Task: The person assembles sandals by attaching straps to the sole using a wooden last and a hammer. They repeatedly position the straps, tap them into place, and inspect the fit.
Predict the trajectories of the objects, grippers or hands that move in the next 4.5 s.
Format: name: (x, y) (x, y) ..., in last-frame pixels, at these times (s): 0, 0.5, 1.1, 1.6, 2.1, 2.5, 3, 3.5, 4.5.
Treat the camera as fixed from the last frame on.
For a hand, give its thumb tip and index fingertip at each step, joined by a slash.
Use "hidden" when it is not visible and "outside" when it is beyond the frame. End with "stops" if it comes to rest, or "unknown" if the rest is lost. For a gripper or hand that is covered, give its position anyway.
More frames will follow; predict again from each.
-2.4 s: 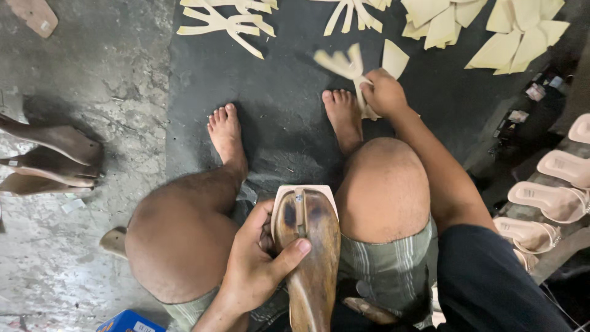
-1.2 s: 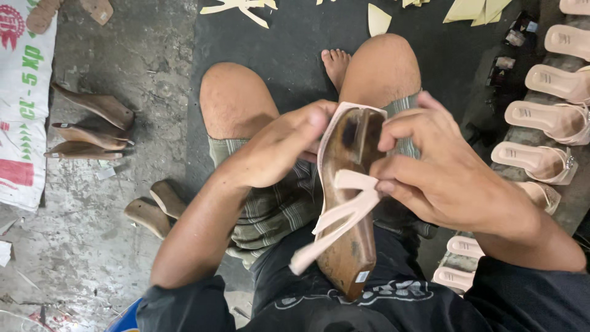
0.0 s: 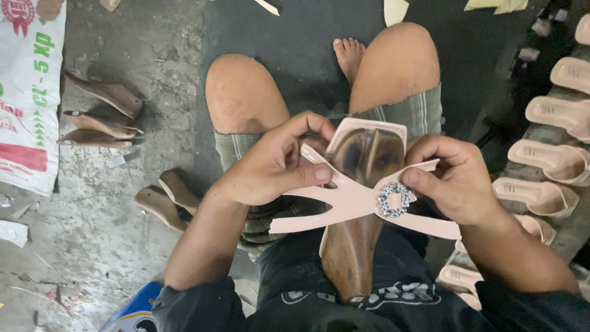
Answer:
brown wooden shoe last: (355, 217) (369, 211) (352, 222) (344, 228) (345, 227) (354, 202) (322, 198) (321, 219) (394, 245)
pink sandal sole: (369, 127) (380, 121) (361, 141) (347, 165) (349, 150) (361, 111) (353, 176) (349, 185) (379, 210)
pink multi-strap upper with rhinestone ring: (364, 198) (379, 196) (358, 215) (356, 235) (359, 221) (367, 179) (322, 173) (320, 232) (417, 207)
left hand: (329, 173)/(336, 143) (332, 149)/(332, 148) (314, 187)/(324, 166) (318, 228)/(337, 175) (319, 208)/(334, 169) (321, 231)/(334, 179) (298, 189)/(324, 175) (294, 223)/(341, 216) (359, 214)/(358, 219)
right hand: (408, 176)/(414, 174) (427, 172)/(434, 170) (403, 186)/(412, 183) (409, 197)/(405, 194) (396, 181)/(380, 177) (450, 178)/(436, 167) (394, 211)/(391, 203) (362, 240)/(355, 197) (444, 135)/(435, 157)

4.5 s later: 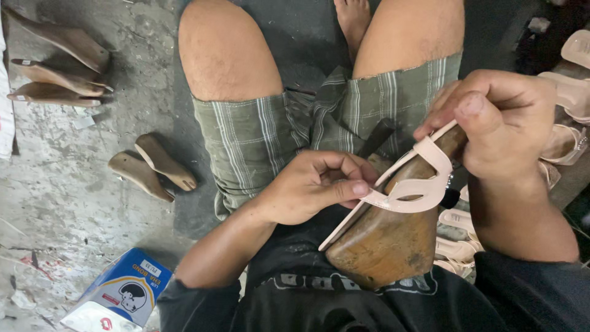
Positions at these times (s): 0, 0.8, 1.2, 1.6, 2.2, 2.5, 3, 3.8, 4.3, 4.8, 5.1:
brown wooden shoe last: (396, 221) (389, 236) (385, 230) (316, 177) (346, 196) (362, 104) hidden hidden hidden hidden hidden
pink sandal sole: (383, 184) (386, 183) (379, 180) (357, 149) (394, 187) (412, 119) (334, 48) (320, 64) (328, 55) (323, 61) (326, 49)
pink multi-strap upper with rhinestone ring: (424, 183) (411, 200) (405, 196) (327, 153) (348, 206) (445, 75) (373, 41) (359, 60) (368, 50) (361, 59) (363, 48)
cobbler's hammer with taped wooden handle: (380, 148) (380, 148) (380, 148) (380, 148) (380, 148) (380, 148) (389, 171) (437, 75) (462, 92) (453, 65) (528, 142)
left hand: (358, 187)/(356, 192) (363, 183)/(340, 181) (374, 180)/(396, 140) (321, 164)/(323, 109) (333, 189)/(343, 120) (307, 199)/(301, 104) (278, 61)/(228, 22) (268, 51)/(234, 41) (265, 45)/(232, 35) (260, 45)/(227, 36) (254, 32)/(220, 23)
right hand: (471, 102)/(450, 128) (451, 127)/(430, 128) (446, 138)/(433, 91) (397, 158)/(395, 137) (394, 225)/(394, 124) (465, 107)/(454, 71) (405, 196)/(395, 158) (473, 120)/(496, 68) (470, 116)/(477, 70) (485, 98)/(508, 38) (500, 157)/(510, 116)

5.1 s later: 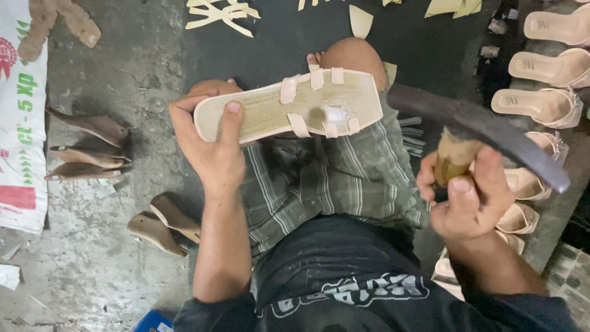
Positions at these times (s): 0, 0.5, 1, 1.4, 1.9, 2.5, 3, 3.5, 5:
pink sandal sole: (290, 107) (291, 107) (291, 107) (293, 108) (294, 114) (292, 116) (272, 130) (252, 135) (308, 123)
pink multi-strap upper with rhinestone ring: (318, 101) (316, 101) (320, 97) (320, 95) (319, 97) (314, 110) (283, 122) (265, 130) (319, 121)
cobbler's hammer with taped wooden handle: (458, 152) (373, 159) (352, 159) (352, 140) (339, 144) (373, 187) stops
left hand: (234, 104)/(209, 102) (236, 103)/(211, 101) (239, 102)/(216, 101) (243, 107)/(219, 106) (245, 117)/(220, 115) (222, 137)/(207, 120) (246, 133)/(198, 117) (214, 141)/(184, 127) (331, 109)/(295, 80)
right hand: (445, 167)/(438, 134) (389, 177)/(378, 157) (378, 170)/(370, 164) (375, 155)/(363, 141) (372, 157)/(368, 143) (395, 203)/(386, 182) (406, 152)/(412, 153) (408, 156)/(415, 162) outside

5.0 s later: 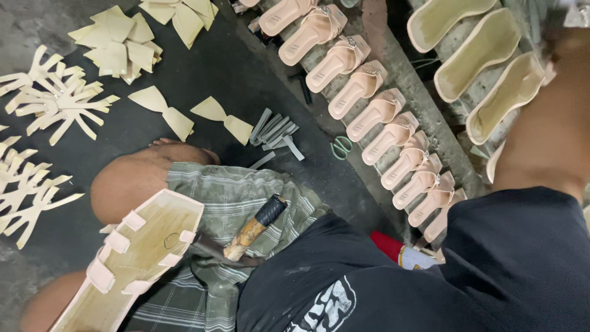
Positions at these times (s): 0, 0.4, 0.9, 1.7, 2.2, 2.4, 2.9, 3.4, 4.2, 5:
brown wooden shoe last: hidden hidden hidden hidden hidden (79, 317) (201, 299) (230, 288) (247, 254) (234, 274)
pink sandal sole: (124, 267) (121, 274) (107, 284) (112, 276) (105, 285) outside outside (145, 153) hidden hidden
pink multi-strap upper with rhinestone ring: (134, 254) (144, 241) (123, 256) (126, 254) (150, 276) (52, 323) outside (102, 119) hidden hidden
gray metal shank strip: hidden (323, 40) (123, 267) (107, 278) outside hidden hidden hidden hidden hidden
left hand: (130, 238)/(70, 258) (74, 326)/outside (75, 320)/(58, 313) (81, 310)/outside (172, 272)/(89, 236) outside outside (28, 272)/(77, 204) (224, 252)/(206, 248) (256, 305)/(209, 263)
right hand: (537, 8)/(536, 4) (353, 78)/(351, 72) (151, 219)/(142, 217) (177, 210)/(167, 207) (225, 261)/(212, 246) (208, 309)/(164, 265) (264, 278)/(215, 288) (221, 199)/(199, 181) (176, 16)/(178, 16) (267, 70)/(263, 55)

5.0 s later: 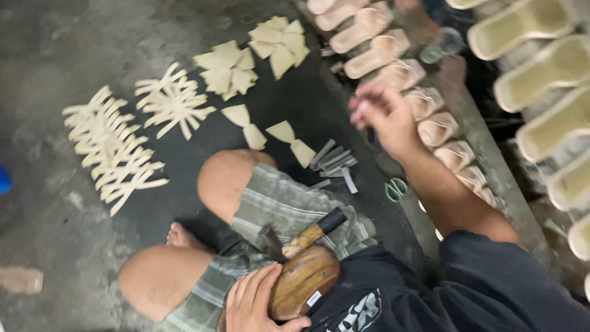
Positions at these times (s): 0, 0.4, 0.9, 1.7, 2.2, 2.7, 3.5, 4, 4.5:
brown wooden shoe last: (295, 284) (296, 286) (276, 303) (248, 251) (288, 275) (263, 298) (240, 266) (235, 260) (235, 257)
pink sandal sole: hidden (518, 30) (118, 288) (236, 218) (281, 224) (237, 237) (228, 226) (216, 218) (217, 219)
left hand: (309, 321)/(273, 268) (294, 324)/(269, 266) (131, 298)/(156, 249) (215, 265)/(249, 224) (249, 271)/(295, 235) (239, 286)/(222, 264) (205, 260)/(204, 252) (211, 256)/(207, 252) (213, 254)/(208, 248)
right hand: (362, 105)/(360, 93) (463, 52)/(490, 34) (325, 319)/(277, 312) (281, 253)/(256, 231) (268, 202)/(260, 198) (310, 252)/(302, 231) (291, 85)/(295, 87) unknown

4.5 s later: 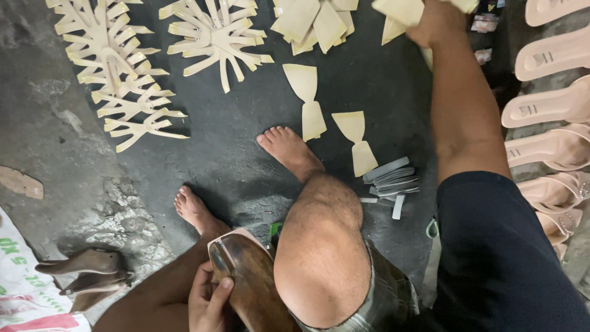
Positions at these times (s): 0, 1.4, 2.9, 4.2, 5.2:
brown wooden shoe last: (251, 286) outside outside outside outside
pink sandal sole: (242, 235) outside outside outside outside
pink bow-shaped upper with C ornament: (419, 11) outside outside outside outside
left hand: (228, 280)/(223, 261) outside outside outside outside
right hand: (401, 34)/outside outside outside outside outside

